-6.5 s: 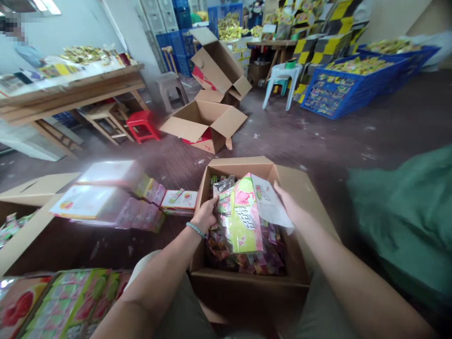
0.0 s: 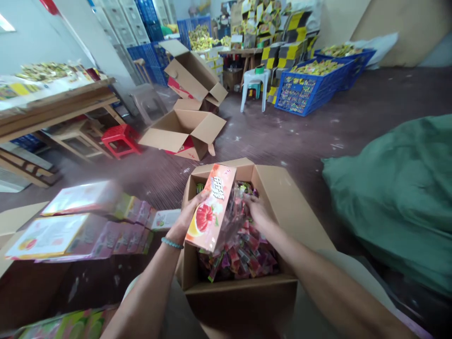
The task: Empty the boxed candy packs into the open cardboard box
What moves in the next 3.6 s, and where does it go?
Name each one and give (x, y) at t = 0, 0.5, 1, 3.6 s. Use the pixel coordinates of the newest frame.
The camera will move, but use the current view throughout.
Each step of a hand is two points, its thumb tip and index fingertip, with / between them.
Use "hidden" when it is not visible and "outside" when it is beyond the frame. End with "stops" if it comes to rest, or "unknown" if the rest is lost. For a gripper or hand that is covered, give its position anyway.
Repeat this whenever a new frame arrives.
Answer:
orange-pink grapefruit candy box: (214, 207) (209, 208) (221, 211) (226, 209)
left hand: (205, 196)/(211, 196) (201, 192)/(208, 188) (208, 197)/(214, 192) (214, 201)/(214, 189)

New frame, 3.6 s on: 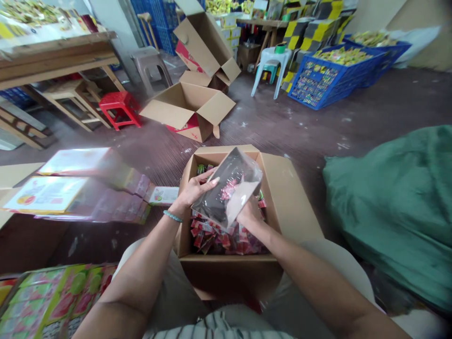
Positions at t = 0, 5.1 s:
green and pink guava candy box: (164, 196) (160, 218)
left hand: (219, 179)/(217, 168) (162, 225)/(153, 214)

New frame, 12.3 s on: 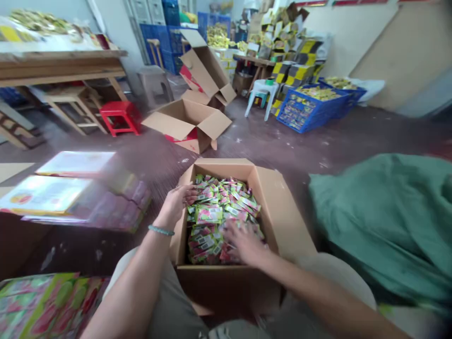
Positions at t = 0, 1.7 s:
white-backed orange candy box: (49, 196) (38, 199)
left hand: (195, 186)/(196, 188) (89, 181)/(41, 199)
right hand: (235, 249)/(225, 229) (243, 215)/(240, 206)

